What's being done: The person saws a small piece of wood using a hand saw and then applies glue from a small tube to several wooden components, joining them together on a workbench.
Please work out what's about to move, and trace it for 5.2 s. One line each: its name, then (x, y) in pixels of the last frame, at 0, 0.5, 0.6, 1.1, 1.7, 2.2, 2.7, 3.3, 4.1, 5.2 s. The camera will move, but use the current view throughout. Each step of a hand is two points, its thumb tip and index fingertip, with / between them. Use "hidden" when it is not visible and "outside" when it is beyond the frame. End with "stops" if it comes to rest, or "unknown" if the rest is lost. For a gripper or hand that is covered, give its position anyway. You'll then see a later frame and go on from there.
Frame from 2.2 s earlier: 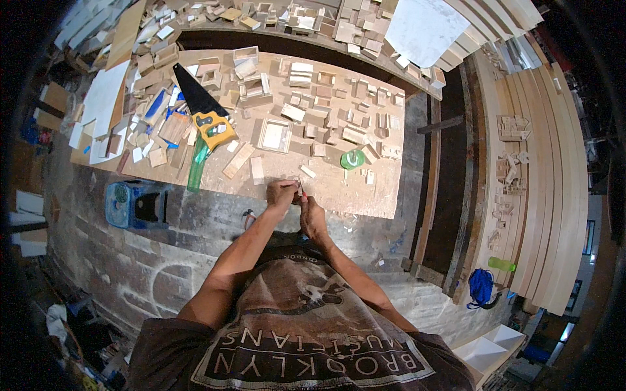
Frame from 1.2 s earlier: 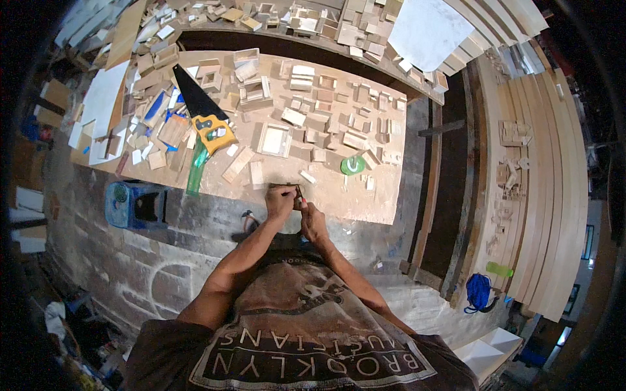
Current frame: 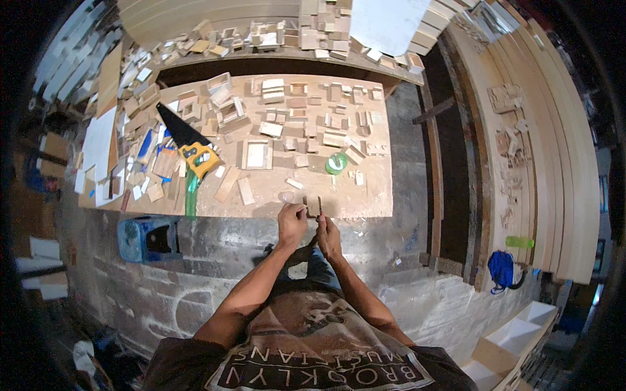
red utility knife: (321, 214) (312, 221) (314, 221) (312, 221) (313, 220) (313, 220) (314, 218) (314, 221) (316, 231) (308, 220)
right hand: (320, 216)/(316, 221) (312, 222)/(308, 226) (313, 222)/(308, 227) (312, 223)/(307, 227) (314, 223)/(310, 226) (313, 222)/(312, 227) (314, 220)/(314, 226) (314, 222)/(313, 231) (316, 234)/(314, 240) (309, 221)/(305, 226)

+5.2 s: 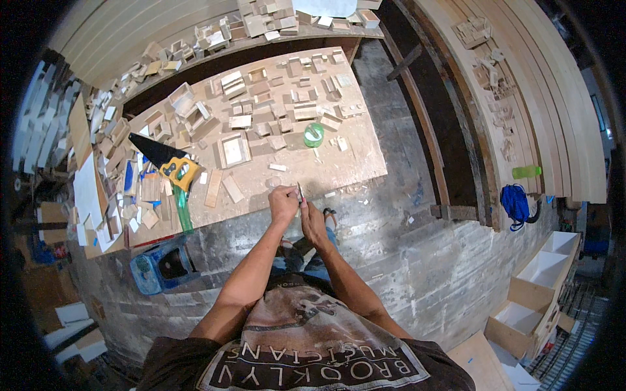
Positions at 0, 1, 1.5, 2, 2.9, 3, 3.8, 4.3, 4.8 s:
red utility knife: (303, 200) (305, 201) (307, 207) (328, 191) (317, 168) (315, 168) (323, 168) stops
small wood piece: (295, 193) (296, 189) (299, 191) (311, 197) (266, 182) (262, 186) (291, 172) (278, 176) (279, 173)
left hand: (293, 192)/(295, 187) (296, 194)/(298, 189) (295, 192)/(296, 188) (307, 192)/(311, 190) (265, 185)/(264, 181) (264, 189)/(263, 184) (282, 187)/(269, 177) (275, 194)/(273, 176) (281, 189)/(265, 166)
right hand: (304, 201)/(303, 208) (305, 202)/(305, 210) (307, 208)/(309, 217) (318, 195)/(317, 200) (318, 174)/(316, 159) (316, 175)/(312, 160) (293, 171)/(292, 167) (287, 172)/(284, 169) (286, 172)/(284, 168)

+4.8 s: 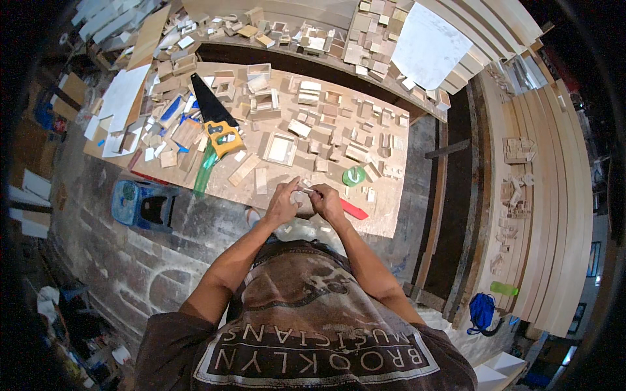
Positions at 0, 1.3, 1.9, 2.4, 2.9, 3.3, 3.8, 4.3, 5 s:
left hand: (300, 204)/(298, 178) (297, 204)/(297, 183) (296, 202)/(298, 186) (297, 193)/(296, 195) stops

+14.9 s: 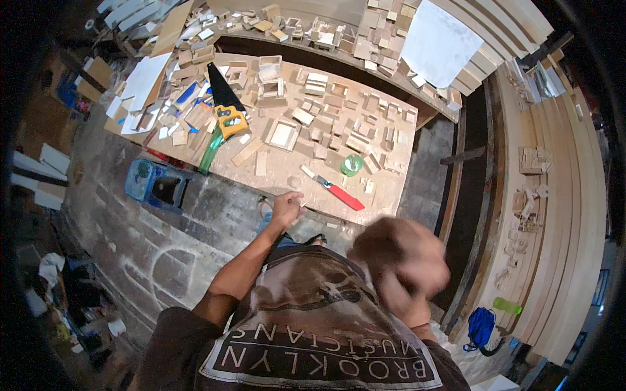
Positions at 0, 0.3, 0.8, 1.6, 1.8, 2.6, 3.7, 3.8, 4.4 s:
small wood piece: (298, 198) (308, 195) (302, 193) (299, 192) (298, 195) (307, 183) (318, 175) stops
thin glue applicator stick: (352, 161) (352, 161) (352, 161) (354, 157) (352, 159) (359, 157) (337, 175) stops
left hand: (300, 199)/(304, 195) (305, 193)/(312, 192) (300, 194)/(306, 192) (300, 198)/(303, 190) (300, 197)/(301, 188) (305, 190)/(306, 177) (315, 180)/(320, 169) stops
right hand: (355, 263)/(352, 253) outside/(339, 387) (335, 232)/(336, 225) (352, 160)/(358, 156) (351, 161)/(355, 158) (368, 155)/(369, 151) (349, 180)/(346, 173) (348, 180)/(345, 174) (346, 186)/(343, 178)

